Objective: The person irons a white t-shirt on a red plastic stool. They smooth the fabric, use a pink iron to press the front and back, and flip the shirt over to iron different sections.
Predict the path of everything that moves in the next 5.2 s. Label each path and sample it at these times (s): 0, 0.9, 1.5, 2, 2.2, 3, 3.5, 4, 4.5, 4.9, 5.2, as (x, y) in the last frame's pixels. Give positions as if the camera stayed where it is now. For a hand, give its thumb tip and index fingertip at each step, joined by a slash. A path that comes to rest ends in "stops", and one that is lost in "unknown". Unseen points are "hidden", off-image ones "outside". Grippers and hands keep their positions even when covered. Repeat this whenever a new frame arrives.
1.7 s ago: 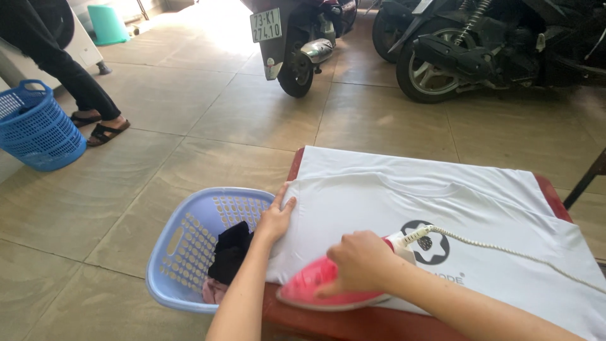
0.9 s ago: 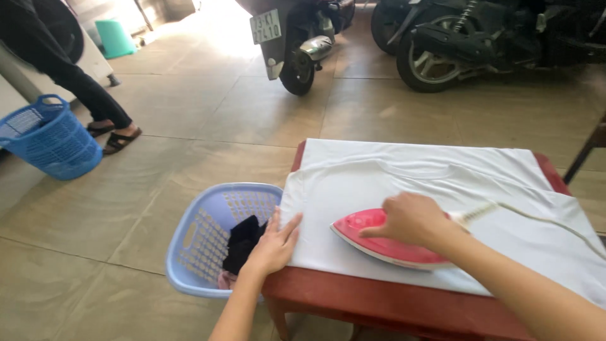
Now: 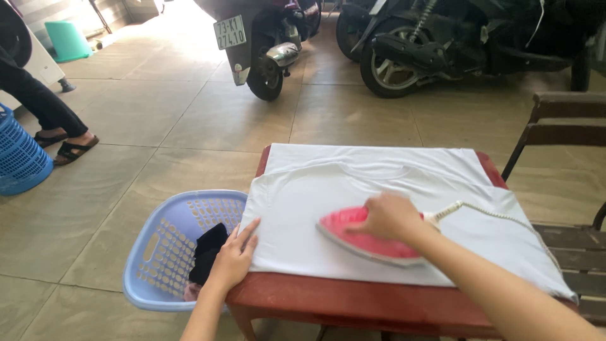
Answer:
pink iron: (377, 235) (471, 244) (471, 250) (473, 206) (452, 196) (437, 192) (389, 200) (385, 195) (355, 278) (513, 255) outside
left hand: (255, 237)/(259, 219) (312, 242)/(308, 218) (313, 243)/(308, 218) (312, 243)/(307, 218) (311, 242)/(307, 217) (307, 239)/(303, 215) (420, 294)/(439, 277) (400, 266)/(397, 275) (284, 222)/(284, 202) (367, 221)/(365, 200) (438, 230)/(436, 207)
right hand: (342, 230)/(376, 226) (436, 221)/(469, 229) (448, 250)/(487, 242) (444, 171)/(481, 183) (422, 170)/(455, 182) (406, 168)/(439, 174) (365, 196)/(393, 188) (354, 182)/(386, 184) (334, 293)/(366, 265) (483, 227)/(523, 234) (599, 228)/outside

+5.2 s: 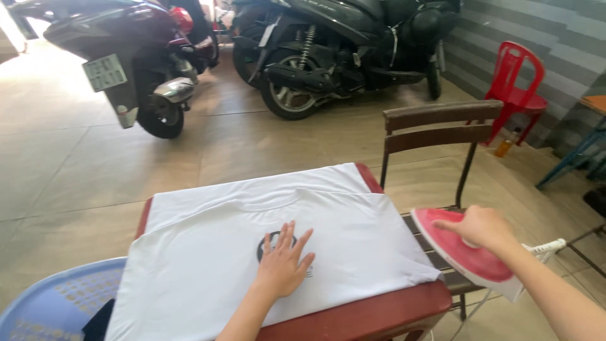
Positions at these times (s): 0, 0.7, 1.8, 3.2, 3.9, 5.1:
pink iron: (464, 248) (456, 229) stops
white t-shirt: (273, 251) (273, 251) (272, 253) (264, 263) (273, 231) (269, 241)
left hand: (313, 254)/(311, 231) (376, 266)/(377, 243) outside outside (153, 205)/(150, 206) (269, 234)/(282, 221)
right hand: (431, 220)/(469, 233) (451, 230)/(458, 233) (412, 284)/(409, 271) (496, 133)/(502, 125) (363, 176)/(363, 172) (277, 226)/(284, 199)

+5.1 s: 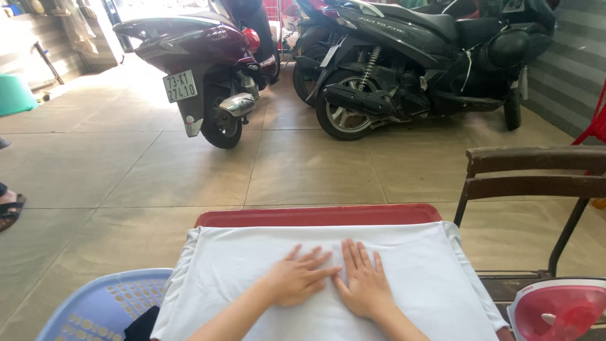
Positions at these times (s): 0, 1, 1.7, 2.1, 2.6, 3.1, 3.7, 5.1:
white t-shirt: (324, 284) (324, 284) outside outside outside outside (340, 211) (330, 214)
left hand: (325, 284)/(340, 269) (273, 257)/(269, 239) outside outside unknown
right hand: (334, 274)/(344, 243) (349, 278)/(351, 258) outside outside outside outside (487, 104)/(494, 101) (452, 123)/(450, 133)

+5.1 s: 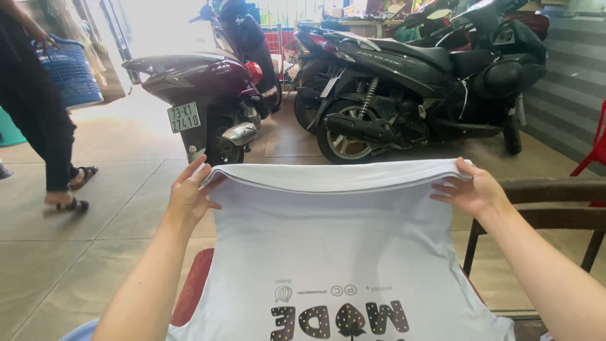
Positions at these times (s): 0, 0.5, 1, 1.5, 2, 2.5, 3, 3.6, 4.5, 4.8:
white t-shirt: (333, 256) (336, 292) (334, 303) (337, 253) (336, 272) (327, 256) (336, 307) (333, 285) (336, 285) (337, 304)
left hand: (210, 166)/(207, 154) (202, 228)/(205, 219) (205, 221)/(207, 208) (262, 211)/(243, 190) (256, 253)/(256, 239) (212, 195)/(215, 203) (195, 313)/(201, 304) (211, 240)/(210, 250) (170, 234)/(164, 239) (177, 215)/(173, 218)
right hand: (455, 158)/(453, 168) (465, 214)/(460, 214) (473, 205)/(463, 207) (420, 190)/(423, 191) (404, 231)/(408, 235) (440, 206)/(435, 202) (490, 318)/(489, 305) (435, 230)/(440, 233) (506, 216)/(509, 215) (496, 199)/(494, 200)

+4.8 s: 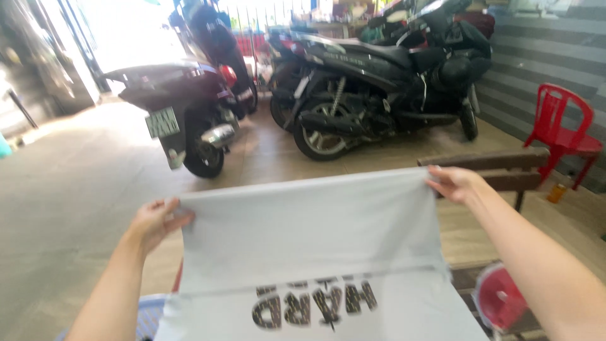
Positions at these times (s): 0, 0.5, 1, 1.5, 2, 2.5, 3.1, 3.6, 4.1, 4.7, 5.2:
pink iron: (500, 298) (500, 298) (500, 298) (500, 298) (500, 298) (500, 298) (500, 298) (528, 287) (439, 310) (445, 330) outside
white t-shirt: (314, 260) (314, 292) (319, 339) stops
left hand: (179, 198)/(175, 202) (164, 234)/(160, 238) outside (231, 313)/(229, 293) (247, 312)/(240, 291) outside outside/(207, 326) (302, 325)/(295, 298) (300, 324)/(292, 296) stops
right hand: (430, 168)/(430, 169) (452, 195)/(451, 195) (494, 337)/outside (411, 308)/(413, 293) (402, 286)/(406, 271) outside (525, 332)/(579, 335) (523, 276)/(527, 285) (404, 297)/(433, 297) (404, 311)/(431, 324) (490, 318)/(530, 326)

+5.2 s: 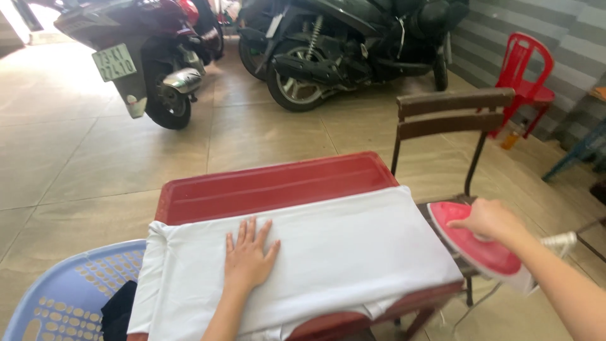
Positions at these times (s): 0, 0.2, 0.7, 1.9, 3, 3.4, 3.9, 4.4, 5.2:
pink iron: (478, 244) (461, 241) (401, 279) (418, 214) (416, 198) (426, 202) (412, 206) (340, 238) (349, 229)
left hand: (278, 243)/(270, 222) (279, 245)/(270, 223) (278, 243)/(270, 224) (276, 240)/(269, 221) (364, 206)/(358, 184) (357, 230)/(347, 207) (301, 223)/(294, 205) (219, 220)/(207, 207) (215, 229)/(205, 209)
right hand: (445, 224)/(475, 227) (428, 216)/(462, 230) (367, 259)/(398, 255) (394, 195)/(419, 204) (390, 182)/(411, 189) (399, 187)/(419, 191) (385, 193)/(406, 195) (332, 248)/(343, 227) (327, 205)/(344, 215)

